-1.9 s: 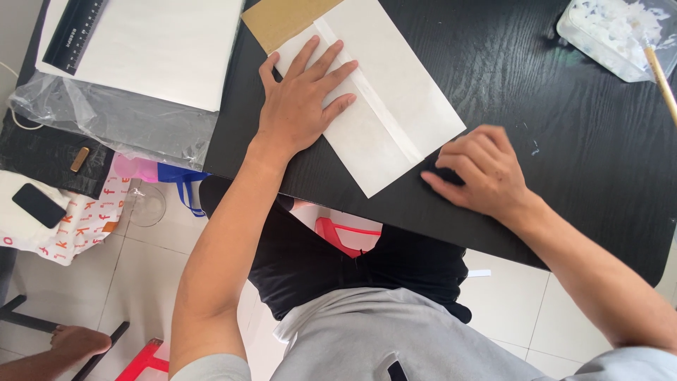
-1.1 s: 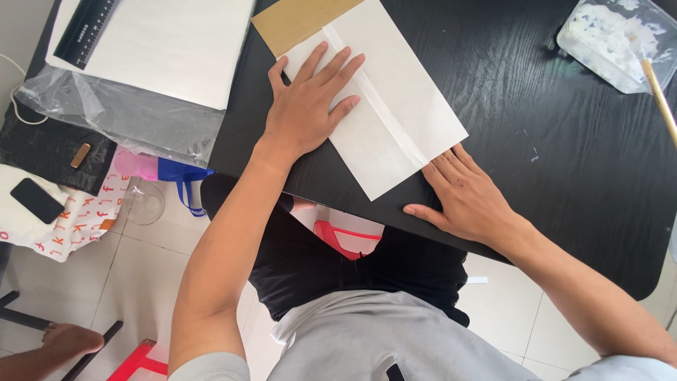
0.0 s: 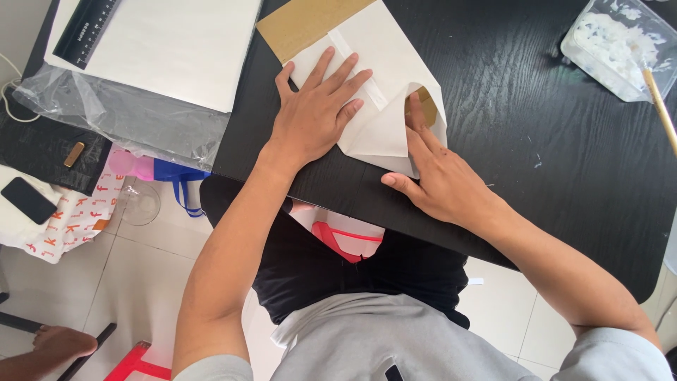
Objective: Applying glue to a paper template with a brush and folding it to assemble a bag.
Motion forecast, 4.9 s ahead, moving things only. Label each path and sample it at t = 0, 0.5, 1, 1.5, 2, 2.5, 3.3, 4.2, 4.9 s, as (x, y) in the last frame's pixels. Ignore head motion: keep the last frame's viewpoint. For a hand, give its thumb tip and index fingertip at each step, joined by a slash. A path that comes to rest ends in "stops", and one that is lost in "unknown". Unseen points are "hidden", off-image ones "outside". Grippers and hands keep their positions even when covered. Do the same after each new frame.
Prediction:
white paper bag with brown cardboard insert: (358, 85) (359, 81) (360, 75) (367, 74) (371, 76) (369, 75) (371, 65) (370, 63) (376, 69)
left hand: (359, 100)/(369, 72) (383, 143)/(379, 103) (386, 164)/(375, 113) (378, 162)/(377, 113) (383, 167)/(379, 116) (382, 150)/(381, 114) (366, 115)/(376, 93) (353, 104)/(369, 79) (357, 128)/(356, 100)
right hand: (383, 175)/(394, 114) (369, 172)/(403, 133) (388, 173)/(396, 133) (488, 71)/(468, 70) (434, 102)/(429, 96) (432, 94)/(431, 90) (451, 105)/(442, 85) (421, 102)/(434, 96) (422, 105)/(437, 99)

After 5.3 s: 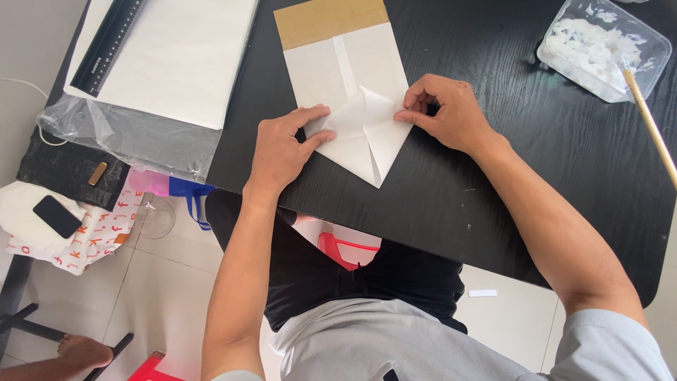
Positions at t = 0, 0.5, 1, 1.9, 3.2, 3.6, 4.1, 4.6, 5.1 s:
white paper bag with brown cardboard insert: (351, 87) (349, 86) (347, 86) (341, 101) (341, 103) (338, 101) (342, 95) (340, 87) (342, 87)
left hand: (333, 133)/(326, 111) (323, 124)/(325, 112) (322, 133)/(322, 122) (408, 91)/(381, 105) (372, 88)/(347, 90) (325, 155)/(322, 151) (337, 121)/(337, 120) (348, 111)/(343, 89) (347, 83)/(351, 89)
right hand: (396, 114)/(408, 106) (398, 112)/(404, 113) (404, 115)/(401, 115) (402, 130)/(408, 118) (402, 128)/(406, 126) (401, 127)/(402, 119) (398, 128)/(400, 121) (396, 124)/(398, 119) (397, 124)/(399, 126)

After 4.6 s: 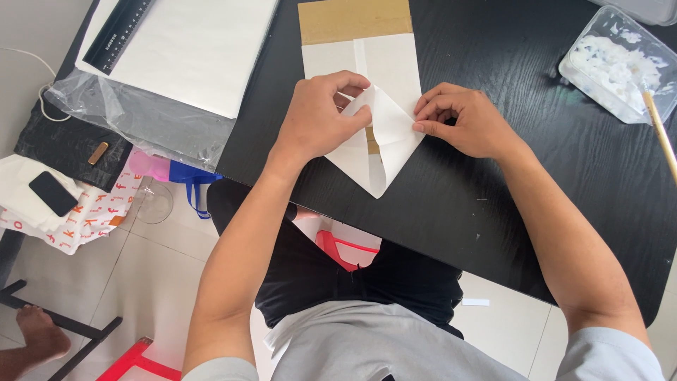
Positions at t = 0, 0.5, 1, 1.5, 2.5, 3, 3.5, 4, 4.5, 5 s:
white paper bag with brown cardboard insert: (363, 85) (365, 84) (360, 85) (364, 78) (368, 73) stops
left hand: (370, 109)/(366, 86) (372, 80)/(375, 87) (340, 115)/(344, 113) (354, 91)/(356, 91) (363, 82)/(363, 79) (378, 89)/(378, 74) (368, 75)/(374, 75) (372, 70)/(377, 78) (379, 64)/(380, 62) (359, 89)/(358, 83)

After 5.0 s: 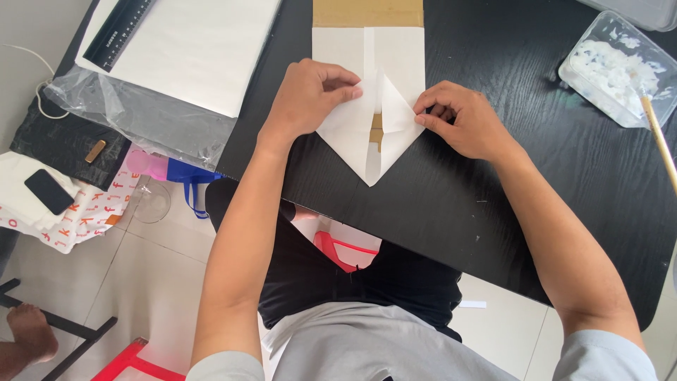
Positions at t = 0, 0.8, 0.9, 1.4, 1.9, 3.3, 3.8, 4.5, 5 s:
left hand: (360, 90)/(359, 84) (375, 63)/(378, 72) (374, 63)/(378, 75) (372, 65)/(376, 72) (372, 61)/(378, 70) (334, 115)/(336, 112) (340, 102)/(367, 97) (329, 113)/(332, 101) (339, 167)/(324, 131)
right hand: (419, 118)/(414, 116) (417, 117)/(413, 116) (417, 117)/(413, 115) (411, 110)/(408, 105) (387, 83)/(390, 83) (415, 107)/(410, 105) (418, 112)/(409, 106) (423, 114)/(408, 107) (425, 117)/(412, 112)

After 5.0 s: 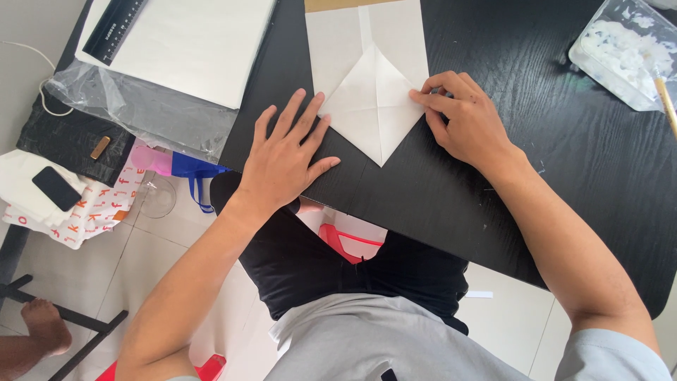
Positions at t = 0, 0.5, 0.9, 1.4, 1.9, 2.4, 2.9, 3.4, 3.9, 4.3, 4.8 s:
left hand: (341, 157)/(326, 121) (370, 202)/(373, 156) (374, 202)/(379, 161) (408, 101)/(419, 109) (390, 86)/(402, 98) (392, 180)/(396, 166) (409, 153)/(411, 148) (402, 83)/(411, 104) (391, 89)/(401, 108) (389, 89)/(403, 107) (347, 74)/(345, 58)
right hand: (429, 105)/(416, 100) (429, 105)/(411, 96) (429, 106)/(412, 96) (436, 104)/(427, 110) (444, 101)/(415, 95) (444, 98)/(415, 91) (446, 101)/(414, 92) (458, 107)/(429, 98) (434, 151)/(402, 148) (428, 160)/(398, 168) (409, 100)/(400, 96)

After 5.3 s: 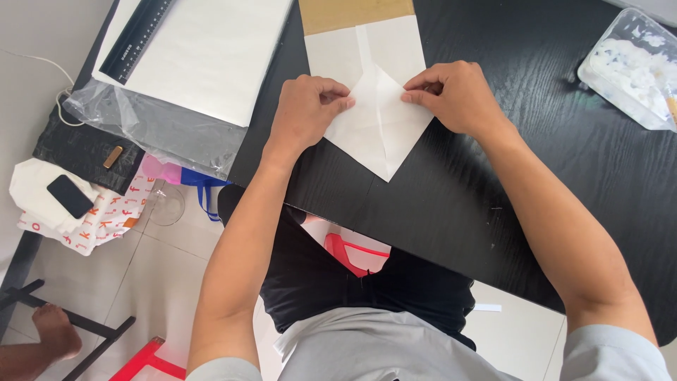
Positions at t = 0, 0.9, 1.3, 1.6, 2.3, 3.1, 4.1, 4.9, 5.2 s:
left hand: (354, 99)/(351, 98) (350, 108)/(351, 105) (351, 93)/(341, 87) (355, 81)/(352, 69) (382, 81)/(379, 78) (360, 75)/(358, 82) (364, 62)/(370, 71) (366, 59)/(372, 68) (372, 55)/(375, 66)
right hand: (405, 95)/(407, 91) (397, 102)/(393, 96) (397, 93)/(406, 81) (405, 106)/(412, 100) (406, 107)/(412, 101) (380, 73)/(380, 79) (377, 69)/(376, 71) (374, 60)/(375, 67) (375, 58)/(376, 63)

